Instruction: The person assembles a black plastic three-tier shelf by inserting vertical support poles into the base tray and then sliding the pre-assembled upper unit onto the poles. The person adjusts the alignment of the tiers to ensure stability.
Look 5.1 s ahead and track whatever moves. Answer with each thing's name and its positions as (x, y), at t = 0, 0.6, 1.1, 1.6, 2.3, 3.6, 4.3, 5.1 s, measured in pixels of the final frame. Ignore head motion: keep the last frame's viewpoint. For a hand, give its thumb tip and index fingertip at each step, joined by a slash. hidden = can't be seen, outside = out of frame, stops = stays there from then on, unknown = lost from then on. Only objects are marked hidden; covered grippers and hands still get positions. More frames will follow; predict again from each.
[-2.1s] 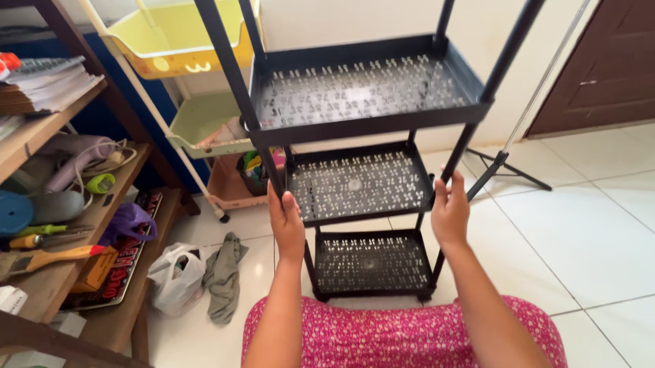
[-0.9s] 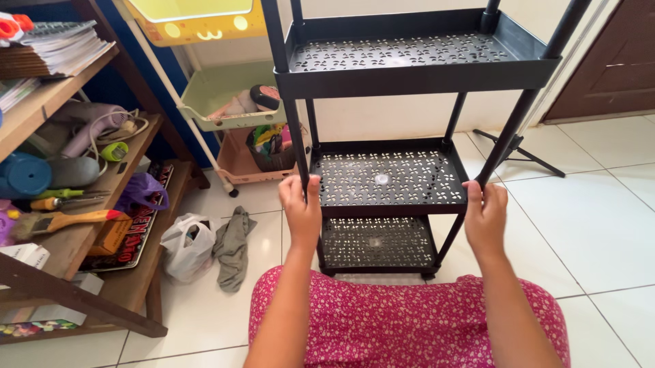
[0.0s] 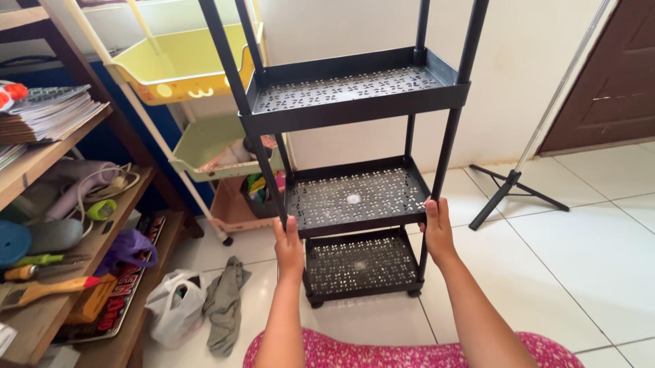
left hand: (290, 220)/(290, 217) (288, 222)/(296, 220) (297, 231)/(298, 227) (292, 224)/(297, 225) (296, 250)/(295, 216) (299, 252)/(297, 221) (289, 229)/(296, 230) (293, 231)/(293, 232)
right hand: (432, 200)/(425, 207) (438, 202)/(431, 206) (431, 202)/(425, 207) (428, 203)/(423, 208) (438, 199)/(432, 207) (439, 202)/(430, 206) (425, 224)/(437, 199) (425, 229)/(429, 214)

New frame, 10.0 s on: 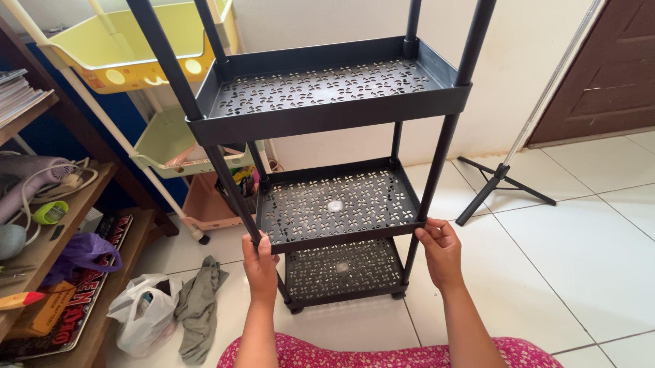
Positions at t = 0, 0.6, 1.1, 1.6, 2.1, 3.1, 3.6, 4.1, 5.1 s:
black plastic tiered shelf cart: (336, 200) (336, 202) (336, 199) (335, 200) (335, 199) (343, 197) (361, 190) (377, 185) (390, 176)
left hand: (264, 239)/(266, 238) (265, 239)/(268, 237) (264, 241)/(268, 238) (264, 242)/(266, 239) (265, 242)/(265, 240) (277, 248)/(281, 238) (330, 255)/(326, 241) (369, 250)/(357, 239) (414, 245)/(419, 225)
right hand: (420, 230)/(424, 218) (412, 227)/(422, 208) (414, 228)/(422, 208) (413, 230)/(421, 210) (412, 231)/(420, 211) (422, 219)/(441, 209) (413, 225)/(424, 207) (370, 262)/(365, 253) (437, 240)/(420, 244)

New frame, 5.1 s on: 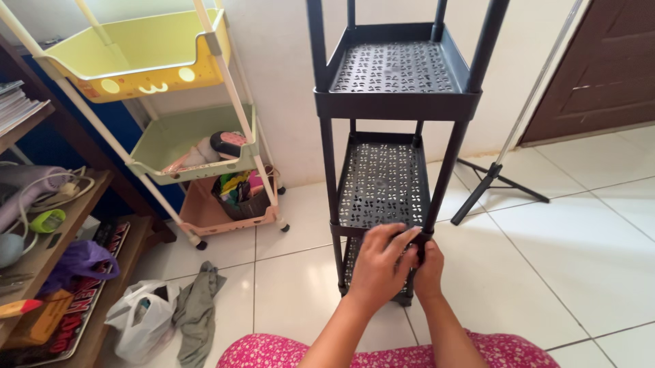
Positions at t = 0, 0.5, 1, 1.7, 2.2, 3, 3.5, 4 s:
left hand: (407, 248)/(411, 228) (340, 215)/(338, 203) (334, 224)/(342, 212) (338, 239)/(332, 217) (338, 243)/(330, 216) stops
right hand: (431, 243)/(414, 247) (419, 228)/(432, 207) (416, 229)/(428, 206) stops

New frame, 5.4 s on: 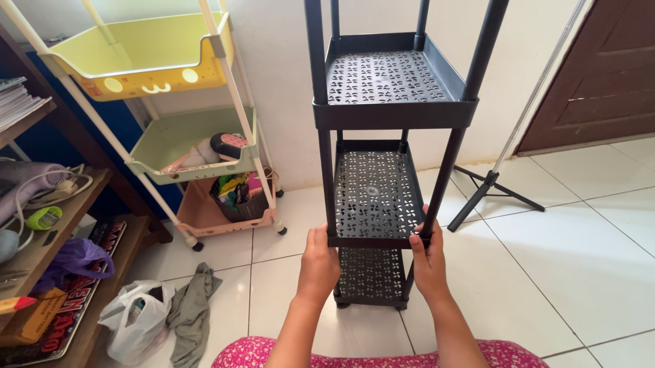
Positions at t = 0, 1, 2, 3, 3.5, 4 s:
left hand: (330, 248)/(330, 223) (334, 247)/(330, 221) (323, 246)/(333, 239) (335, 250)/(329, 223) stops

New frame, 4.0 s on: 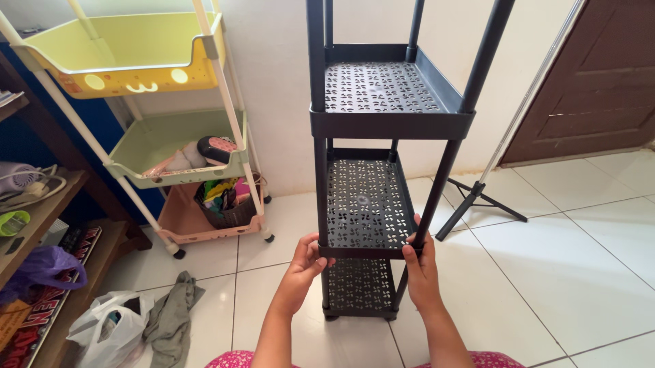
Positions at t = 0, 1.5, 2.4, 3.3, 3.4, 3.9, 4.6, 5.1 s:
left hand: (327, 259)/(324, 234) (328, 259)/(315, 235) (329, 258)/(313, 237) (330, 257)/(318, 239) (330, 257)/(317, 238) (323, 259)/(317, 238) (319, 259)/(331, 256) (320, 257)/(331, 254)
right hand: (407, 245)/(413, 222) (408, 245)/(412, 226) (372, 265)/(418, 220) (374, 265)/(416, 221) (374, 265)/(414, 224) (386, 253)/(415, 220) stops

